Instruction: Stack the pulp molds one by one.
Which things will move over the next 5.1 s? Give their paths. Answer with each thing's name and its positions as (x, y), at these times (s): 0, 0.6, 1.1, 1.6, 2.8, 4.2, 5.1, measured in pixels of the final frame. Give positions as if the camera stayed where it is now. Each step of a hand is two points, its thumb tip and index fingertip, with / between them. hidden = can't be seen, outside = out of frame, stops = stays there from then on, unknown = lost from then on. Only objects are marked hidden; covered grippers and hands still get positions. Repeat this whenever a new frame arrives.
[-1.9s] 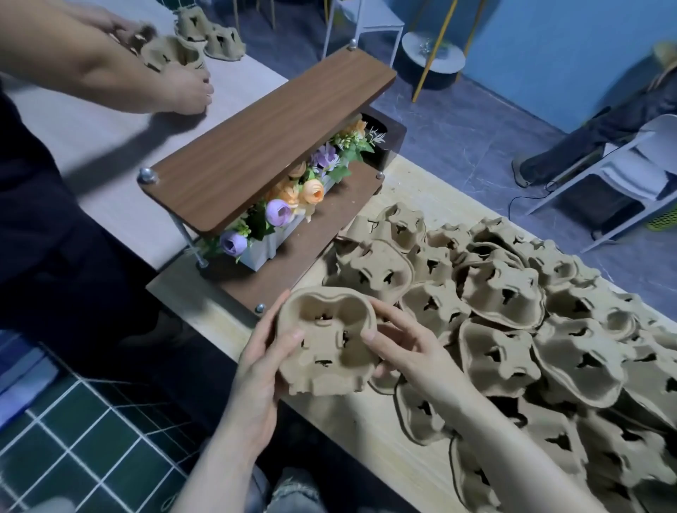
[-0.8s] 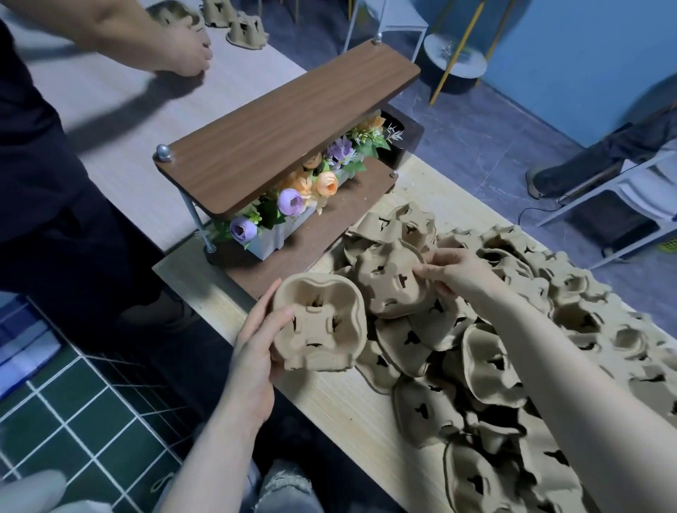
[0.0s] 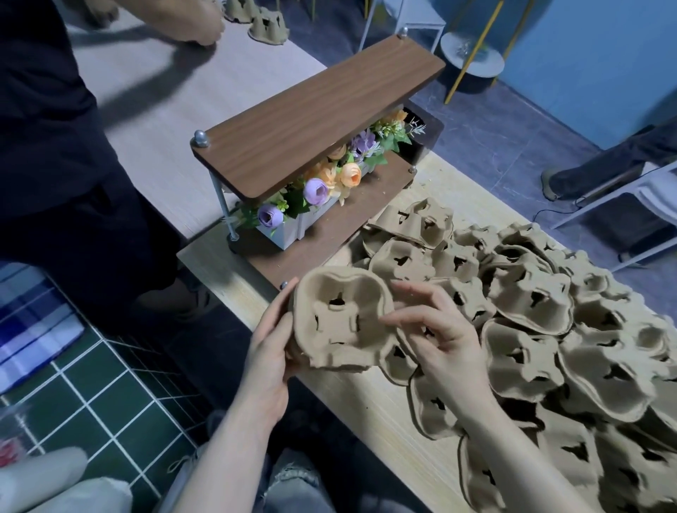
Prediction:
stack of nested pulp molds: (336, 341) (299, 372) (287, 372) (291, 363) (312, 346) (328, 335) (324, 335)
brown pulp mold: (341, 316) (298, 360) (285, 359) (288, 351) hidden hidden hidden
brown pulp mold: hidden (347, 302) (346, 308) (347, 316) (313, 330) (328, 324) hidden
brown pulp mold: (402, 263) (402, 263) (402, 263) (402, 263) (402, 263) (387, 275) (340, 328)
left hand: (292, 306)/(300, 277) (272, 336)/(278, 321) (262, 357)/(254, 324) (263, 347)/(252, 319) (296, 337)/(283, 318) (309, 329)/(316, 306) (304, 325)/(314, 323)
right hand: (398, 327)/(382, 320) (334, 365)/(332, 336) (338, 292)/(350, 257) (358, 317)/(357, 306) (341, 348)/(338, 335) (409, 296)/(408, 265) (371, 322)/(382, 311)

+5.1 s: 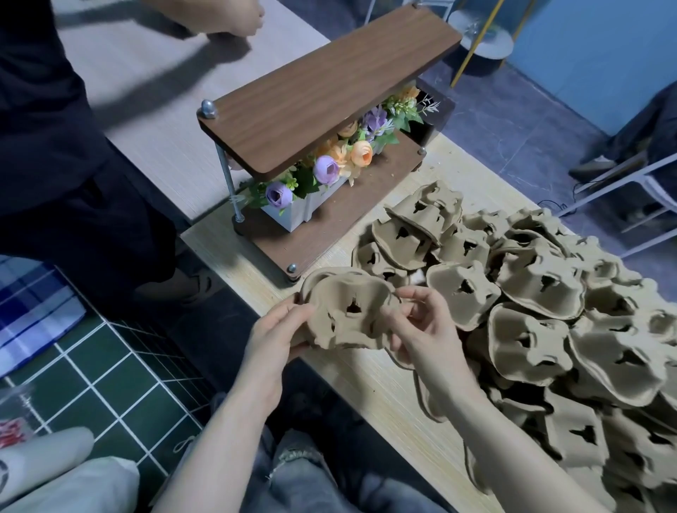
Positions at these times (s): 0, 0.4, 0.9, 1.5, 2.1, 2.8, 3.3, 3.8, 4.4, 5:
stack of nested pulp molds: (333, 317) (339, 317) (337, 319) (337, 316) (308, 319) (330, 297) (329, 317) (336, 317) stops
brown pulp mold: (351, 310) (340, 303) (338, 308) (337, 305) hidden hidden hidden hidden hidden hidden
brown pulp mold: (422, 216) (422, 216) (424, 214) (435, 194) (357, 295) (334, 330) (344, 306) (336, 305) stops
left hand: (314, 306)/(324, 305) (310, 303)/(309, 329) (302, 323)/(300, 335) (320, 323)/(321, 289) (290, 294)/(312, 292) (301, 302)/(305, 313) (296, 311)/(301, 322) (311, 313)/(307, 349) (309, 311)/(301, 273) (310, 311)/(315, 281)
right hand: (383, 304)/(394, 294) (385, 303)/(385, 285) (436, 226)/(437, 218) (465, 206)/(469, 201) (388, 259)/(374, 250) (377, 325)/(388, 311) (370, 316)/(384, 297) (387, 292)/(385, 276) (402, 229)/(416, 219) (400, 254)/(433, 195)

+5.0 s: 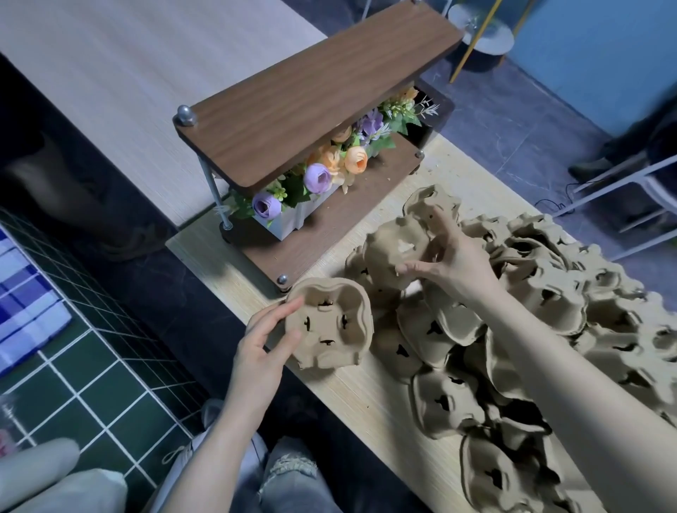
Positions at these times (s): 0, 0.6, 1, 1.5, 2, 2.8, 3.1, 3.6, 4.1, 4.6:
stack of nested pulp molds: (329, 332) (328, 333) (325, 333) (324, 343) (330, 340) (330, 332) (329, 333) (329, 334) (321, 345) (328, 343)
brown pulp mold: (396, 252) (397, 292) (386, 268) (332, 325) (330, 330) (329, 323) (329, 323) (327, 325) hidden hidden
brown pulp mold: (362, 270) (362, 270) (362, 270) (362, 270) (362, 270) (367, 261) (371, 272) (387, 272) (341, 304) (336, 321)
left hand: (300, 328)/(305, 298) (299, 328)/(303, 298) (290, 311)/(302, 298) (276, 302)/(298, 302) (291, 315)/(299, 317) (300, 321)/(301, 296) (298, 322)/(301, 297) (297, 323)/(304, 300) (276, 299)/(293, 297) (296, 319)/(297, 335)
right hand: (395, 266)/(431, 203) (401, 281)/(410, 272) (410, 322)/(410, 307) (377, 361)/(357, 357) (394, 289)/(381, 280) (374, 280)/(372, 222) (368, 277)/(376, 243) (417, 269)/(420, 269) (384, 339)/(391, 344) (385, 356)/(377, 349)

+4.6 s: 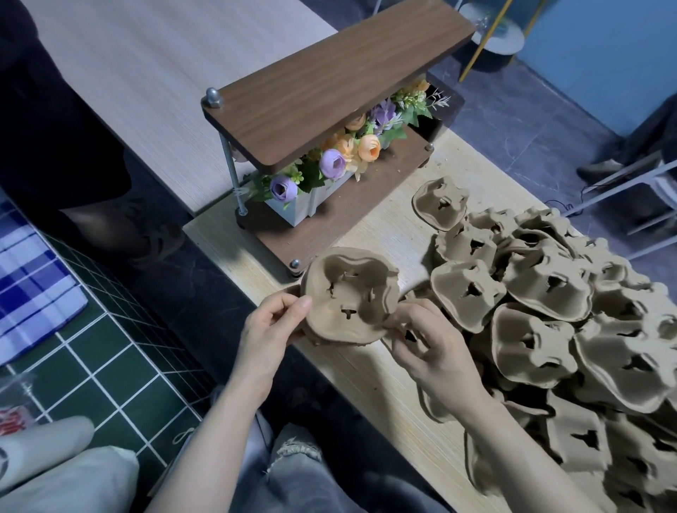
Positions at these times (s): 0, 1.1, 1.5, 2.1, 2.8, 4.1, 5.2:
stack of nested pulp molds: (341, 320) (359, 310) (364, 308) (361, 306) (356, 308) (343, 307) (363, 306)
brown pulp mold: (350, 295) (362, 294) (365, 294) (363, 294) (348, 283) hidden hidden
brown pulp mold: (468, 293) (468, 293) (470, 293) (485, 275) (395, 294) (405, 289) (370, 292)
brown pulp mold: (441, 320) (441, 320) (441, 320) (441, 320) (441, 320) (441, 320) (442, 300)
left hand: (310, 296)/(310, 313) (349, 312)/(323, 263) (357, 308)/(329, 262) (348, 308)/(341, 270) (354, 300)/(359, 307) (330, 281)/(339, 275) (339, 301)/(319, 271)
right hand: (395, 336)/(387, 328) (393, 318)/(399, 293) (471, 287)/(480, 250) (486, 288)/(512, 239) (403, 322)/(405, 271) (433, 268)/(415, 259) (429, 328)/(431, 308)

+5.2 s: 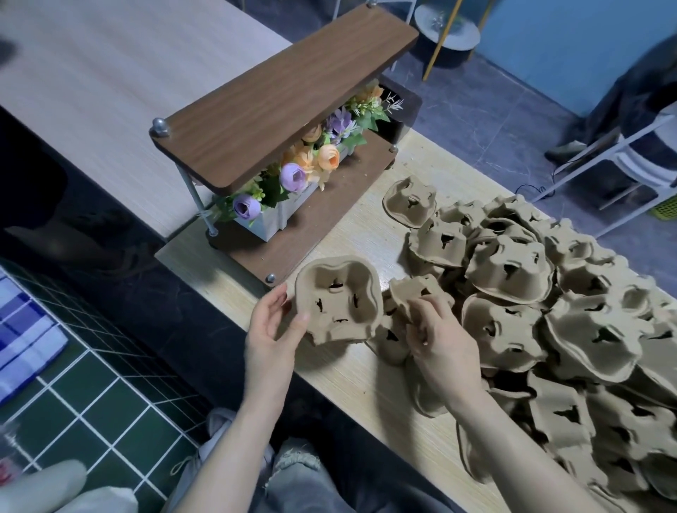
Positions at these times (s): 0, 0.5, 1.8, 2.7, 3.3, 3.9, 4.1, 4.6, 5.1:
stack of nested pulp molds: (338, 313) (338, 313) (334, 312) (335, 313) (338, 312) (319, 306) (320, 306) (331, 302) (335, 302)
brown pulp mold: (419, 296) (423, 280) (341, 290) (345, 296) (338, 298) (322, 292) (322, 290) (335, 284) (335, 283)
brown pulp mold: (389, 333) (389, 333) (389, 333) (389, 333) (389, 333) (389, 333) (394, 325) (418, 292) (421, 247)
left hand: (314, 311)/(291, 284) (315, 314)/(298, 279) (309, 286)/(308, 296) (305, 282)/(311, 289) (311, 299)/(297, 276) (308, 306)/(284, 276) (305, 307)/(282, 272) (321, 302)/(287, 258) (327, 294)/(328, 280)
right hand: (409, 326)/(408, 305) (450, 289)/(451, 279) (388, 277)/(393, 267) (383, 269)/(357, 242) (368, 303)/(373, 284) (394, 314)/(408, 282) (385, 329)/(400, 293) (409, 313)/(433, 266) (405, 284)/(447, 218)

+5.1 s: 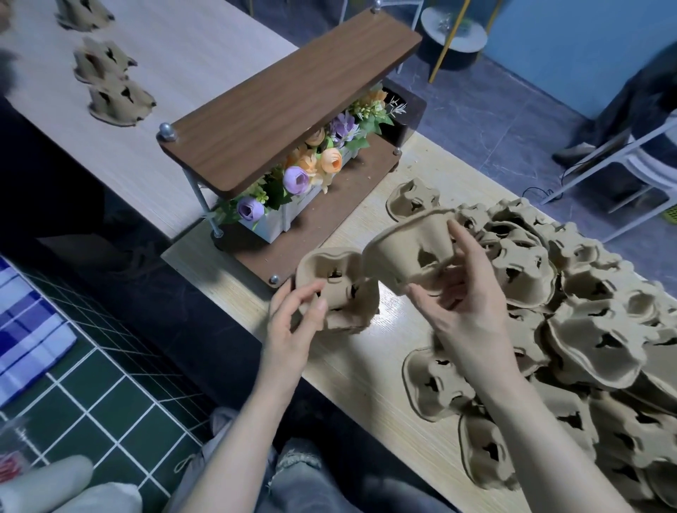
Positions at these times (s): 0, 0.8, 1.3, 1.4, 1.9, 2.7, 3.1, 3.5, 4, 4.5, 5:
stack of nested pulp molds: (336, 304) (334, 313) (337, 315) (337, 314) (333, 307) (384, 237) (377, 228) (375, 224) (366, 223) (373, 213) (371, 220)
brown pulp mold: (414, 252) (339, 286) (344, 291) (342, 294) (341, 291) (413, 193) (391, 159) (383, 135) hidden hidden hidden
brown pulp mold: (413, 199) (413, 199) (413, 199) (413, 199) (413, 199) (413, 199) (410, 196) (434, 169) (400, 184) (388, 213) (381, 206)
left hand: (329, 296)/(330, 282) (304, 288)/(307, 300) (301, 282)/(300, 266) (305, 284)/(302, 264) (314, 297)/(293, 262) (369, 228)/(347, 197) (368, 228)/(346, 187) (368, 226)/(356, 180) (351, 165)/(370, 196) (365, 191)/(357, 215) (354, 199)/(365, 196)
right hand: (405, 286)/(448, 221) (410, 278)/(409, 271) (380, 288)/(384, 293) (377, 294)/(380, 301) (362, 303)/(377, 284) (439, 190)/(438, 182) (415, 203)/(418, 182) (421, 189)/(462, 148) (387, 215)/(440, 166) (443, 193)/(437, 200) (410, 223)/(418, 227)

